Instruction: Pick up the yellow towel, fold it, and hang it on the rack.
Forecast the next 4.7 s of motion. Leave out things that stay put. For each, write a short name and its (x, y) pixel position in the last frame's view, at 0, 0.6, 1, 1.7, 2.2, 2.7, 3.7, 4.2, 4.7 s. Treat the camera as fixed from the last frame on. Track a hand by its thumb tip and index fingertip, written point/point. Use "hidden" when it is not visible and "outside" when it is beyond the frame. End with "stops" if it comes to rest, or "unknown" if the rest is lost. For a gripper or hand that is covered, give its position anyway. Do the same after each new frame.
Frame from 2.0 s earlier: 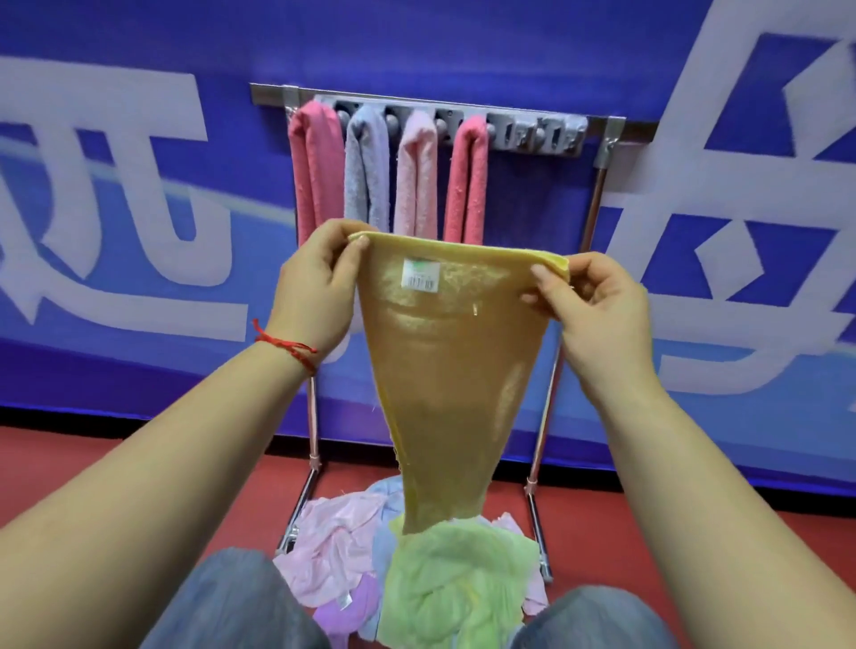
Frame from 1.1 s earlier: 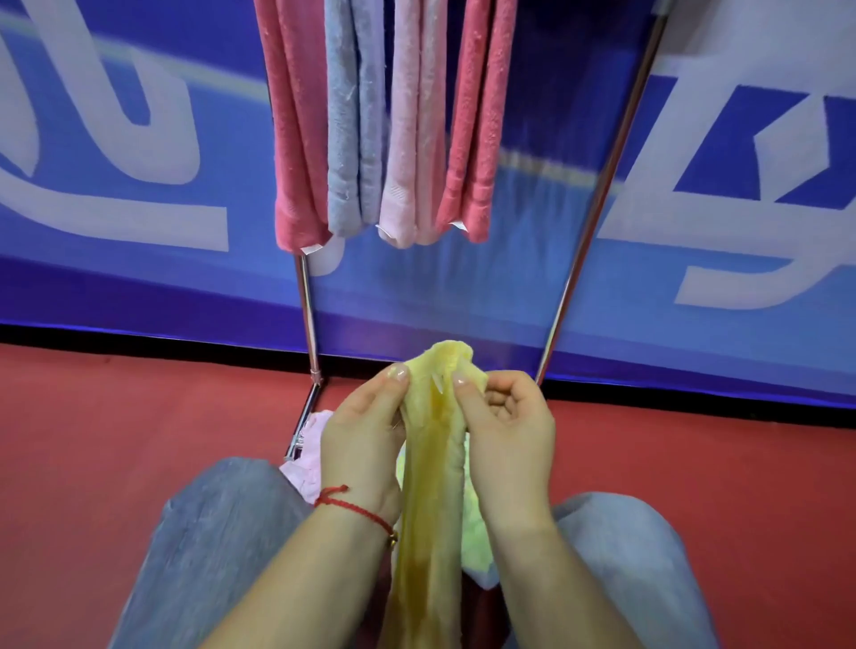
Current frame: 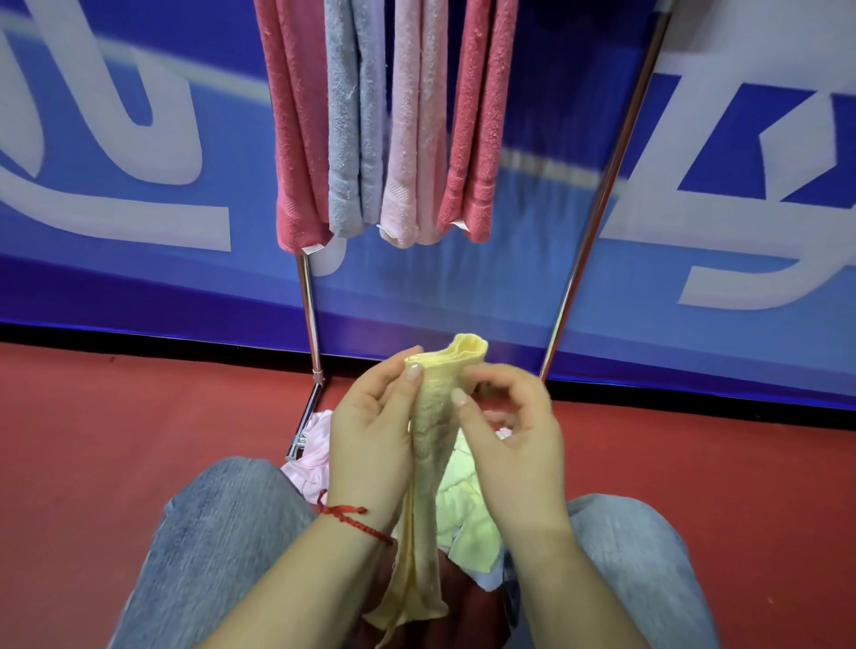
yellow towel: (425, 475) (418, 480) (439, 469) (446, 442) (419, 433) (449, 409) (418, 371) (510, 247) (594, 172)
left hand: (419, 368)/(426, 351) (402, 355)/(425, 346) (424, 440)/(466, 404) (440, 395)/(465, 393) (401, 329)/(421, 343) (440, 385)/(442, 396) unknown
right hand: (449, 395)/(463, 364) (451, 405)/(445, 398) (448, 343)/(450, 351) (481, 328)/(438, 356) (423, 408)/(400, 378) (489, 324)/(464, 323) (472, 286)/(458, 231) (596, 39)/(569, 17) outside

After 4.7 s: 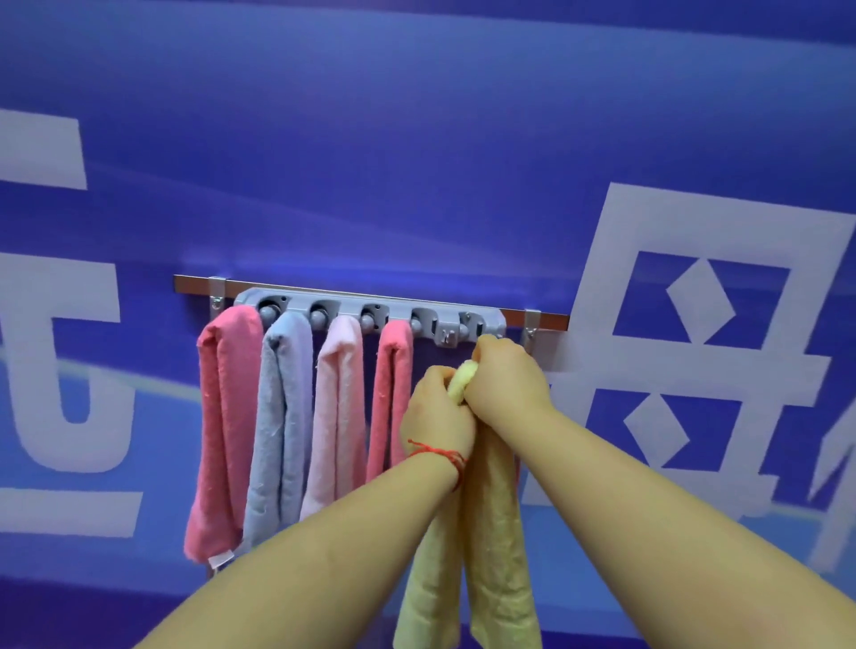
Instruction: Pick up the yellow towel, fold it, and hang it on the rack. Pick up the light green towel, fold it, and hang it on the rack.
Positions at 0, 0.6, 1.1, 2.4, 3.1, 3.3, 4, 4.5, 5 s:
yellow towel: (479, 529) (404, 401) (424, 403) (440, 403) (426, 469) stops
left hand: (466, 381)/(463, 374) (423, 336)/(427, 320) (411, 358)/(406, 355) (428, 485)/(421, 487) outside outside outside outside outside
right hand: (477, 369)/(476, 355) (490, 323)/(491, 315) (486, 325)/(479, 320) (460, 468)/(461, 470) outside outside outside outside outside

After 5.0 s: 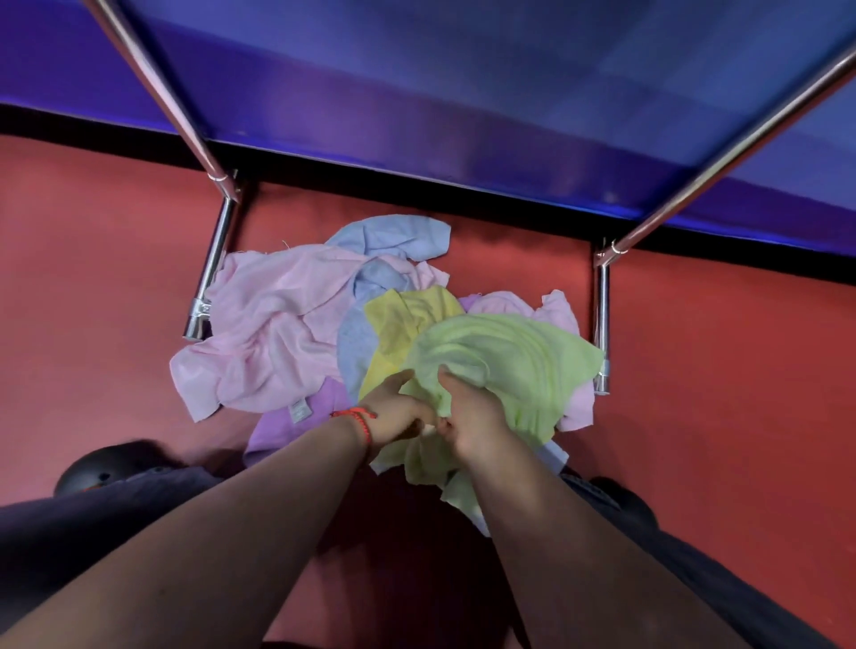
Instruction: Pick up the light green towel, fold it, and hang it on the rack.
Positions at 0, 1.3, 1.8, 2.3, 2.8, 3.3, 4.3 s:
light green towel: (495, 381) hidden outside outside outside outside outside

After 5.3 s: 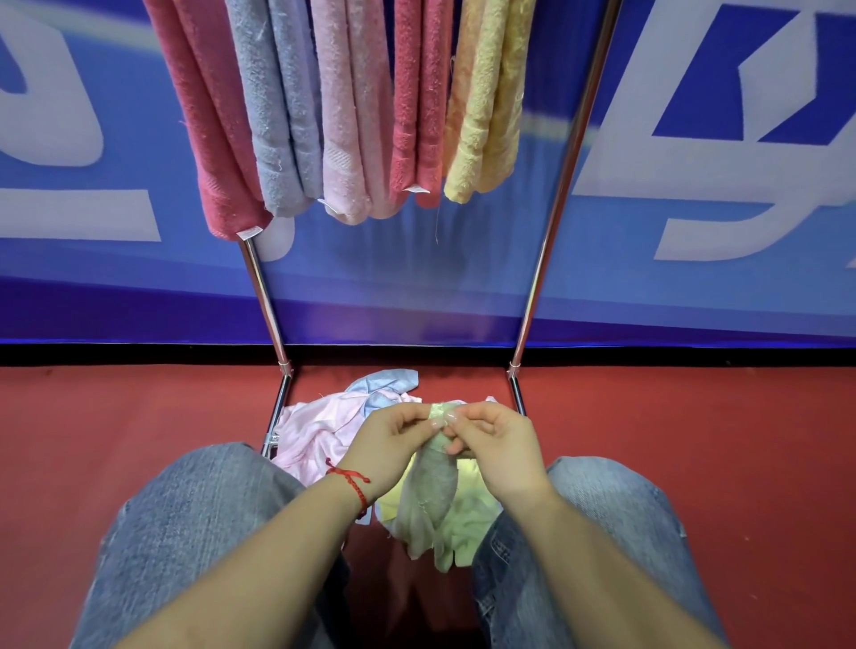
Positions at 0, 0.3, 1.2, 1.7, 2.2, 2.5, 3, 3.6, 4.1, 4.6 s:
light green towel: (432, 495) (428, 497) (412, 448) (420, 340) (381, 437) (407, 479) (403, 489) (404, 490) (395, 505) (404, 498)
left hand: (439, 421)/(453, 417) (437, 424)/(442, 434) (332, 351)/(346, 355) (229, 82)/(267, 77) (312, 315)/(326, 344) (355, 396)/(365, 417) (411, 407)/(422, 420) (418, 415)/(414, 407) (410, 419)/(415, 414) (401, 420)/(409, 427)
right hand: (448, 420)/(445, 419) (431, 457)/(432, 408) (475, 381)/(467, 373) (545, 141)/(539, 120) (488, 323)/(497, 341) (461, 396)/(484, 419) (416, 416)/(426, 412) (430, 430)/(412, 406) (432, 443)/(429, 434) (437, 438)/(458, 433)

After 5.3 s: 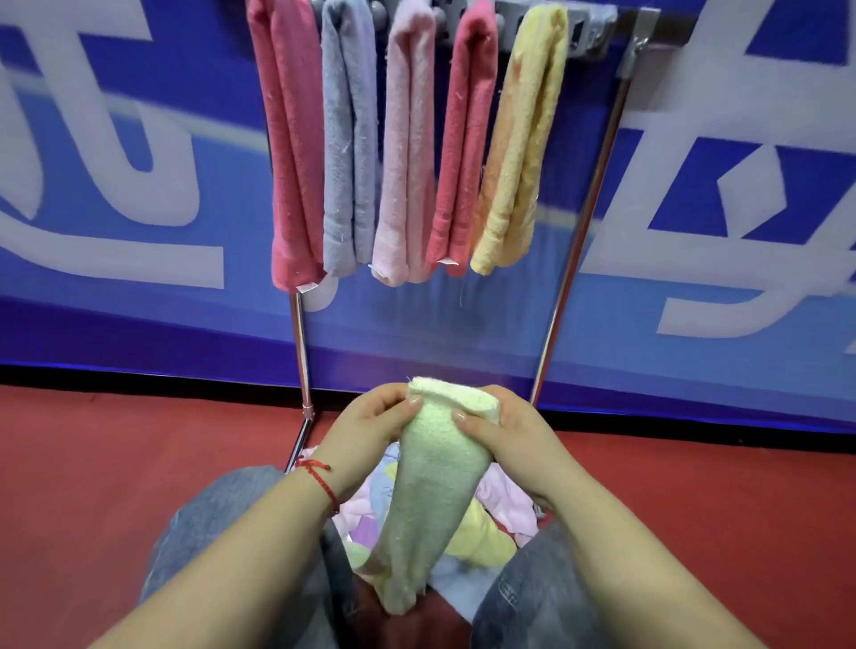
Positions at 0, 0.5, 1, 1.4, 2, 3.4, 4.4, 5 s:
light green towel: (431, 488) (458, 426) (479, 451) (436, 458) (447, 452) (442, 432) (465, 409) (598, 298)
left hand: (427, 399)/(438, 402) (459, 319)/(487, 307) (475, 377)/(502, 385) (440, 336)/(463, 344) (405, 335)/(475, 380) (426, 353)/(445, 358) (486, 286)/(486, 288) (605, 159)/(600, 122)
right hand: (450, 414)/(450, 402) (470, 277)/(447, 282) (512, 265)/(497, 277) (481, 348)/(402, 413) (463, 330)/(443, 330) (450, 340)/(440, 348) (501, 291)/(507, 288) (631, 126)/(630, 114)

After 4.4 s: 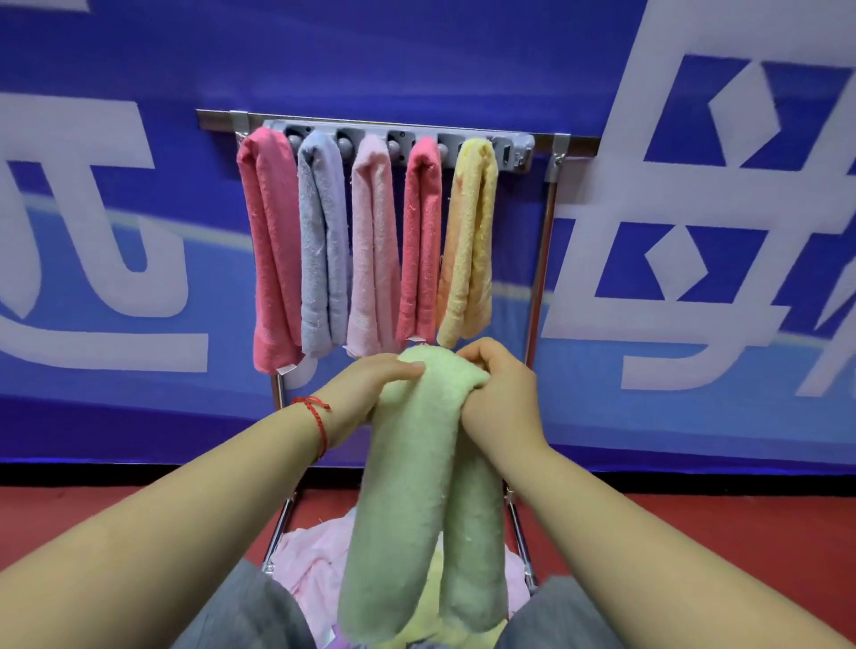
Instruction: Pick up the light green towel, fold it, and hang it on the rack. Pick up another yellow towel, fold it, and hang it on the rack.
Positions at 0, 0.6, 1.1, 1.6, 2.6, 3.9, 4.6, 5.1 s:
light green towel: (421, 482) (531, 377) (569, 253) (502, 250) (511, 258) (523, 237) stops
left hand: (433, 371)/(437, 370) (525, 261)/(518, 233) (504, 153)/(497, 156) (507, 138)/(524, 116) (512, 162)/(514, 152) (512, 305)/(514, 307) (432, 456)/(432, 454) (386, 573)/(387, 576)
right hand: (448, 373)/(450, 372) (541, 237)/(539, 228) (579, 136)/(570, 133) (563, 115)/(558, 115) (538, 168)/(536, 171) (533, 309)/(529, 309) (458, 451)/(457, 447) (435, 557)/(436, 551)

